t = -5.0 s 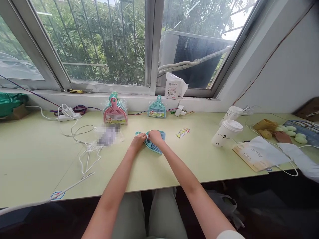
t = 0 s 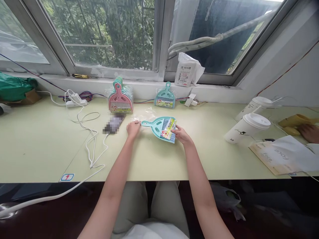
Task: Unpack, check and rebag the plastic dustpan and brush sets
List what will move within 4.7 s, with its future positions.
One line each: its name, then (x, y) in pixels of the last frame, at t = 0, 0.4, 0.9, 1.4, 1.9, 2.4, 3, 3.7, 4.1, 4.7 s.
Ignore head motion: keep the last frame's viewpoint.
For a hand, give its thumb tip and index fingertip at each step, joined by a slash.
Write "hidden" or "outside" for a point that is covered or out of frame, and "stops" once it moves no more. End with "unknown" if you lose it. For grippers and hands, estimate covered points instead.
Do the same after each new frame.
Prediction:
teal plastic dustpan: (162, 127) (159, 125) (161, 122) (163, 120) (162, 119) (164, 119) stops
teal brush with blue bristles: (163, 127) (160, 124) (161, 121) (164, 120) (163, 119) (164, 118) stops
colorful label card of teal set: (169, 129) (165, 127) (164, 126) (168, 124) (166, 124) (168, 123) stops
clear plastic bag of teal set: (141, 118) (138, 117) (142, 115) (146, 113) (150, 115) (154, 116) (159, 115) stops
right hand: (171, 131)/(171, 125) (166, 129)/(168, 126) (165, 128)/(167, 125) (168, 126)/(170, 124) (167, 126)/(169, 123) (168, 125)/(170, 122) (171, 124)/(173, 121) (167, 125)/(171, 122) stops

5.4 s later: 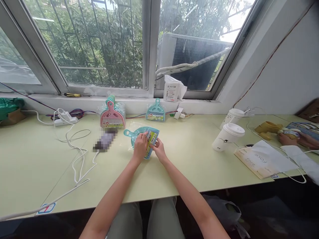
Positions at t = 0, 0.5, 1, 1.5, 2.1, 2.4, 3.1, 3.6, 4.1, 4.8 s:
teal plastic dustpan: (143, 137) (143, 137) (155, 130) (152, 132) (157, 131) (156, 132) (147, 131) (151, 135) (155, 134) (152, 136)
teal brush with blue bristles: (145, 136) (145, 136) (155, 130) (153, 132) (158, 130) (156, 131) (148, 130) (151, 134) (155, 134) (152, 135)
colorful label card of teal set: (151, 140) (153, 138) (158, 137) (155, 137) (160, 136) (159, 136) (149, 135) (152, 141) (156, 140) (151, 140)
clear plastic bag of teal set: (141, 137) (141, 138) (154, 131) (152, 133) (158, 133) (156, 134) (148, 136) (151, 137) (155, 135) (152, 136)
left hand: (147, 138)/(149, 132) (151, 142)/(154, 134) (147, 136)/(144, 132) (147, 136)/(151, 134) (154, 140)/(151, 135) (153, 139)/(150, 135) (143, 139)/(142, 134) (146, 142)/(147, 139) (151, 143)/(144, 130) (146, 140)/(146, 142)
right hand: (149, 144)/(151, 139) (149, 144)/(151, 138) (159, 138)/(162, 135) (157, 139)/(159, 135) (160, 138)/(163, 136) (159, 139)/(161, 135) (166, 139)/(163, 136) (163, 138)/(162, 136) (164, 139)/(166, 134) (160, 141)/(159, 141)

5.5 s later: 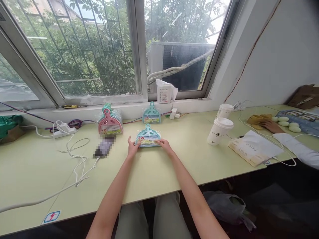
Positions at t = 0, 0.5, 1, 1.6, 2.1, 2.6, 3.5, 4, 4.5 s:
teal plastic dustpan: (148, 136) (152, 127) (150, 115) stops
teal brush with blue bristles: (148, 135) (152, 128) (150, 116) stops
colorful label card of teal set: (149, 141) (152, 134) (150, 120) stops
clear plastic bag of teal set: (148, 137) (152, 127) (150, 115) stops
left hand: (141, 142)/(132, 136) (144, 135)/(145, 133) (144, 120)/(141, 117) (144, 120)/(142, 119) (143, 123)/(143, 118) unknown
right hand: (158, 142)/(155, 141) (163, 134)/(160, 131) (158, 119)/(161, 115) (158, 117)/(160, 117) (159, 116)/(160, 115) (159, 115)/(161, 114) (144, 141)/(144, 138) stops

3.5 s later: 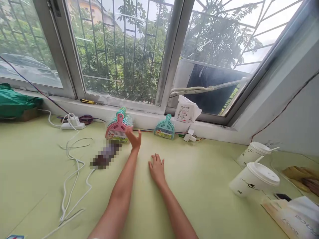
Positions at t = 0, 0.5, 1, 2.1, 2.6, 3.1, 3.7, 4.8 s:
pink plastic dustpan: (118, 129) (118, 132) (122, 128) (137, 146) (144, 149) (147, 149) (154, 150) (163, 154)
pink brush with white bristles: (118, 131) (118, 134) (122, 130) (138, 147) (145, 150) (149, 151) (155, 153) (164, 155)
white-backed label card of pink set: (118, 139) (118, 140) (122, 135) hidden (192, 170) stops
clear plastic bag of pink set: (118, 128) (119, 131) (123, 128) (138, 147) (148, 152) (152, 153) (153, 151) (66, 152)
left hand: (136, 129)/(131, 125) (115, 129)/(105, 126) (116, 127)/(113, 125) (131, 150)/(133, 146) (140, 152)/(140, 148) (146, 154)/(139, 145) (150, 156)/(144, 145) (80, 166)/(57, 166)
right hand: (151, 161)/(152, 156) (151, 161)/(151, 157) (151, 161)/(151, 157) (149, 159)/(150, 153) (170, 157)/(166, 154) (165, 160)/(163, 156) (165, 159)/(166, 158) (170, 161)/(172, 159)

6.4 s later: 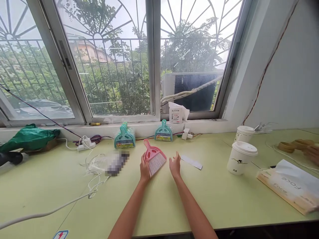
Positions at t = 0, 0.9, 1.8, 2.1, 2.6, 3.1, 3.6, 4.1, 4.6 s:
pink plastic dustpan: (154, 158) (163, 159) (155, 155) (148, 153) (150, 165) stops
pink brush with white bristles: (155, 160) (163, 163) (159, 160) (164, 159) (174, 167) (177, 168) (177, 168) (176, 169) (168, 166)
white-backed label card of pink set: (191, 162) (191, 162) (191, 162) (191, 162) (191, 162) (197, 163) (198, 158) (201, 162) (201, 162)
left hand: (150, 156)/(148, 151) (158, 157)/(160, 151) (156, 159)/(155, 148) (145, 155)/(145, 146) (141, 161)/(141, 160) (137, 160)/(140, 160) (140, 161)/(141, 159) (132, 158)/(132, 156) (141, 160)/(143, 164)

